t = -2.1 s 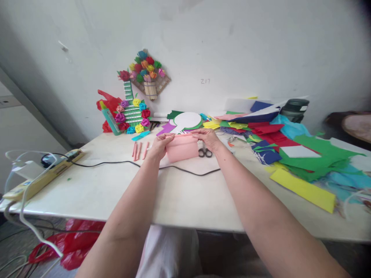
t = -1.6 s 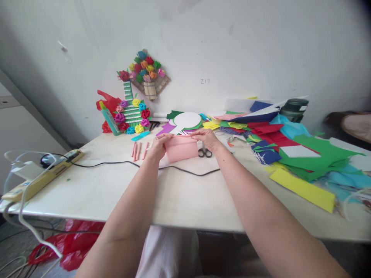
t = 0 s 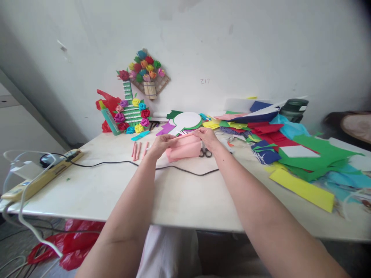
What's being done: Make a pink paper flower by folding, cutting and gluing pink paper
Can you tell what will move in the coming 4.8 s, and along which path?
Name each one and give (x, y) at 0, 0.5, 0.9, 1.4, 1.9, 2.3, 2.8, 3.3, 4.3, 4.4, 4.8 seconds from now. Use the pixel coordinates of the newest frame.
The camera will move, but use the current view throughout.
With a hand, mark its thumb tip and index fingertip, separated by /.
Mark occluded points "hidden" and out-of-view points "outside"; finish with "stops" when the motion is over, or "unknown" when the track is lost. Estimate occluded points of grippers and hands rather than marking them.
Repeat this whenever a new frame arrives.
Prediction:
pink paper sheet: (184, 148) (184, 150) (182, 154) (182, 153) (182, 152) (182, 152) (184, 150) (184, 151) (176, 149) stops
left hand: (179, 140)/(178, 140) (177, 144)/(174, 147) (181, 145)/(176, 149) (183, 145)/(176, 149) (182, 142)/(175, 147) (181, 143)/(176, 148) (183, 141)/(181, 147) (181, 141)/(179, 145) (169, 141)/(167, 144) stops
right hand: (192, 132)/(194, 134) (190, 136)/(191, 137) (186, 138)/(189, 140) (185, 138)/(188, 140) (185, 134)/(186, 141) (185, 139)/(191, 142) stops

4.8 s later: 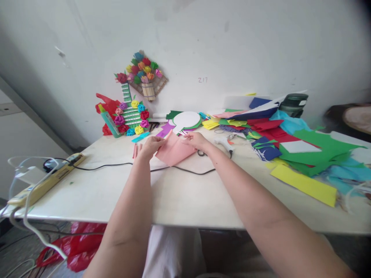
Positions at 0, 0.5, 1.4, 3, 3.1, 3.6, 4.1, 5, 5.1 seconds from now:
pink paper sheet: (175, 150) (171, 151) (173, 149) (177, 146) (179, 146) (181, 147) stops
left hand: (167, 142)/(165, 145) (165, 143)/(162, 147) (170, 141)/(167, 145) (178, 141)/(175, 144) (179, 142)/(176, 144) (182, 145)/(179, 147) (182, 145)/(179, 147) (181, 145)/(181, 145) (181, 145)/(181, 144)
right hand: (181, 142)/(183, 138) (185, 156)/(186, 152) (186, 146)/(184, 147) (182, 141)/(178, 137) (185, 137)/(183, 133) (186, 136)/(182, 135) (188, 133)/(185, 133) (222, 139)/(228, 134) (221, 143)/(228, 137)

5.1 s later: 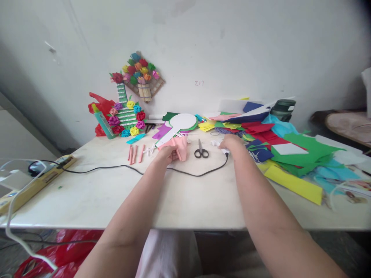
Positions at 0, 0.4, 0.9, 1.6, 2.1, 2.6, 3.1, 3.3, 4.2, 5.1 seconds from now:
white hot glue gun: (219, 144) (216, 140) (208, 128) (199, 133) (200, 132) (199, 133) (199, 133) (199, 134) (198, 133) (195, 134)
right hand: (217, 145)/(223, 139) (217, 143)/(221, 140) (207, 137)/(207, 135) (195, 139)/(197, 142) (194, 136)/(197, 143) (193, 136)/(197, 145) (193, 137)/(198, 146) (194, 137)/(199, 146) (193, 136)/(199, 145) (190, 139)/(195, 146)

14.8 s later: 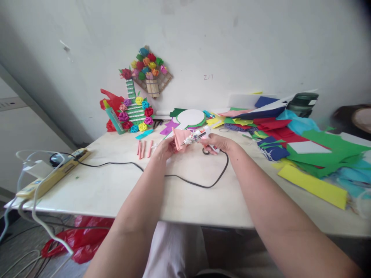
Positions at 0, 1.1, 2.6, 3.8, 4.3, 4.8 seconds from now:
pink paper sheet: (180, 138) (185, 140) (188, 145) (191, 148) stops
white hot glue gun: (201, 135) (217, 139) (224, 136) stops
left hand: (175, 137)/(177, 137) (179, 138)/(180, 138) (187, 141)/(185, 144) (189, 142)/(187, 145) stops
right hand: (198, 141)/(205, 146) (217, 141)/(220, 140) (194, 137)/(197, 139) (193, 131)/(193, 135) (195, 137)/(198, 137) (196, 141)/(200, 140)

